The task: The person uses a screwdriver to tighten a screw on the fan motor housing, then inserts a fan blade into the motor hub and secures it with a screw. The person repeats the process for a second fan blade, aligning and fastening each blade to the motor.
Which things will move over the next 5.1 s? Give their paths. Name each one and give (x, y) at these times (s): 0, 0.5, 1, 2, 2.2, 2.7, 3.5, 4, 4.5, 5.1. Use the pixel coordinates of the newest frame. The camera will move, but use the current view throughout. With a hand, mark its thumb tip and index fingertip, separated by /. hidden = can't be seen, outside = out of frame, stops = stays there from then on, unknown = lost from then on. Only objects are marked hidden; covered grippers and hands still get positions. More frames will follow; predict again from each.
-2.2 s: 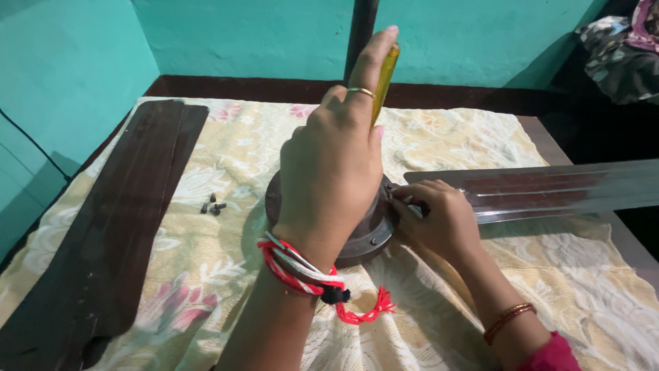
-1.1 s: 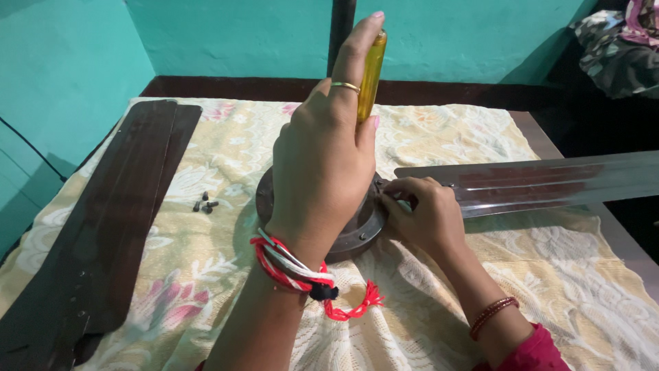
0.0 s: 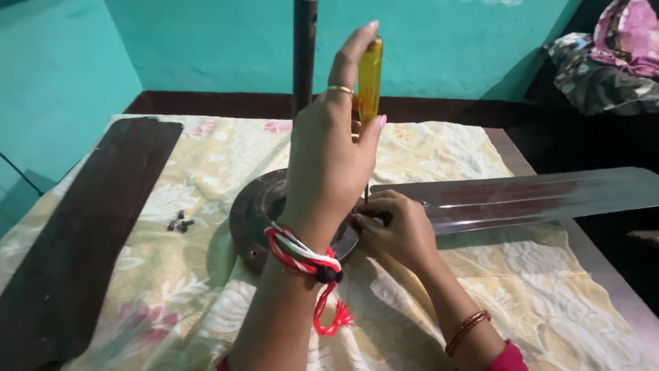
yellow-handled screwdriver: (369, 101) (379, 116) (381, 118) (386, 114) (389, 110) (390, 110) (392, 110) (401, 107) (397, 110) (388, 115)
left hand: (385, 114)/(363, 23) (385, 130)/(383, 46) (387, 133)/(386, 53) (393, 123)/(392, 48) (393, 135)/(387, 63) (392, 138)/(389, 67) (390, 141)/(391, 61) (401, 147)/(406, 63) (397, 148)/(400, 62) (391, 138)/(383, 60)
right hand: (359, 221)/(363, 205) (359, 221)/(364, 208) (363, 222)/(363, 207) (361, 223)/(365, 208) (360, 222)/(366, 208) (360, 226)/(366, 209) (363, 226)/(371, 215) stops

